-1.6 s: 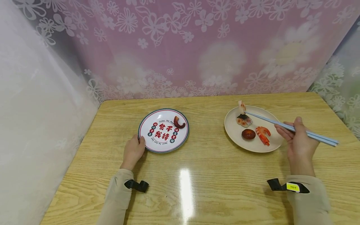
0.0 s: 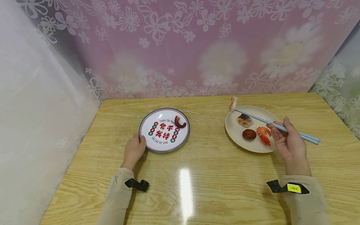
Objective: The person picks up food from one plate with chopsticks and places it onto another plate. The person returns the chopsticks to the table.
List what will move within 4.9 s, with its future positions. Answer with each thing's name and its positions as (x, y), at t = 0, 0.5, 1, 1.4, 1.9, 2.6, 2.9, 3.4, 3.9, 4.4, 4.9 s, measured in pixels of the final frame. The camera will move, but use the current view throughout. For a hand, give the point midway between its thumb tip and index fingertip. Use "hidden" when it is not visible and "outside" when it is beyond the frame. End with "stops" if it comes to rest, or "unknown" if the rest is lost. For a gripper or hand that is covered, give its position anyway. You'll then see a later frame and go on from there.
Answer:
light blue chopsticks: (277, 126) (272, 125) (269, 125) (266, 125) (264, 125) (261, 125) (260, 125) (256, 126) (251, 127) (247, 127) (243, 129)
pale lotus root slice: (233, 104) (229, 105) (225, 106) (223, 107) (221, 107) (218, 107) (217, 108) (214, 110) (209, 112) (205, 114) (202, 116)
right hand: (283, 120) (279, 120) (275, 119) (273, 119) (271, 119) (269, 119) (268, 119) (264, 120) (260, 121) (256, 122) (251, 121)

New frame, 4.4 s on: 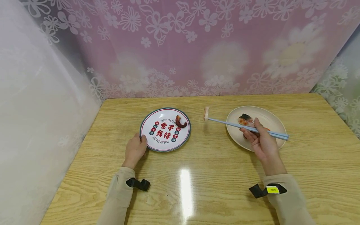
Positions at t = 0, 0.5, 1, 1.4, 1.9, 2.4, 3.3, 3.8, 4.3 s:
light blue chopsticks: (248, 128) (245, 129) (239, 130) (234, 132) (233, 133) (231, 134) (226, 133) (224, 133) (219, 134)
pale lotus root slice: (206, 114) (203, 116) (198, 120) (193, 123) (192, 124) (189, 126) (186, 128) (184, 130) (177, 135)
right hand: (257, 122) (252, 122) (246, 124) (241, 126) (239, 126) (236, 127) (230, 125) (226, 126) (221, 127)

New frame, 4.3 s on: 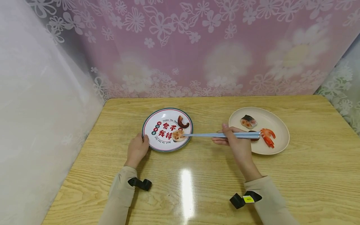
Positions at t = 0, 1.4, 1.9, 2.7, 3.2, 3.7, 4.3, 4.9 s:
light blue chopsticks: (222, 135) (215, 139) (231, 132) (270, 124) (274, 126) (288, 127) (295, 129) (294, 129)
right hand: (223, 128) (214, 132) (229, 126) (266, 116) (272, 117) (288, 117) (298, 118) (297, 120)

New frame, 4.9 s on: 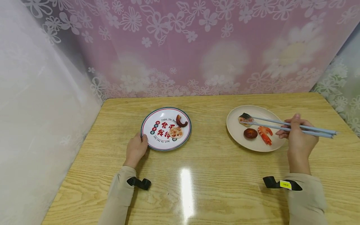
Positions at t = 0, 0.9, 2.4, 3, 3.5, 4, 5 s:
light blue chopsticks: (290, 126) (286, 126) (276, 127) (279, 129) (281, 129) (283, 129) (285, 129)
fish piece with dark skin: (246, 119) (244, 119) (235, 121) (238, 118) stops
right hand: (294, 117) (286, 117) (277, 119) (286, 119) (289, 119) (293, 120) (296, 119)

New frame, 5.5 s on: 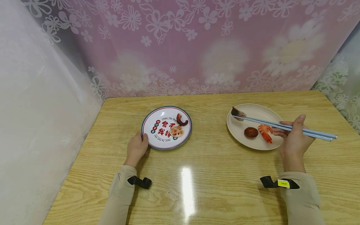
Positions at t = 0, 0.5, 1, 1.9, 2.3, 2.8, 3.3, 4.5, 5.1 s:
light blue chopsticks: (285, 127) (284, 127) (282, 126) (273, 126) (269, 125) (269, 125) (267, 124) (258, 121) (244, 122)
fish piece with dark skin: (238, 113) (237, 113) (235, 113) (228, 114) (224, 115) (224, 114) (222, 114) (214, 111) (202, 114)
right hand: (295, 117) (294, 117) (292, 117) (282, 116) (277, 117) (277, 116) (276, 116) (266, 112) (252, 113)

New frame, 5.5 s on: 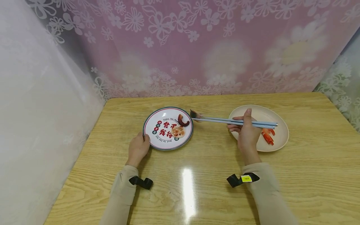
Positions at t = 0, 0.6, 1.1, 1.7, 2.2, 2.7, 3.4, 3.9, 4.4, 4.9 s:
light blue chopsticks: (235, 122) (218, 122) (203, 123) (192, 123) (195, 121) (207, 120) (248, 125) (269, 136) (302, 152) (314, 161)
fish piece with dark skin: (196, 116) (183, 117) (172, 120) (164, 121) stops
right hand: (244, 113) (228, 113) (213, 114) (204, 115) (201, 114) (207, 114) (250, 118) (269, 129) (314, 147) (317, 152)

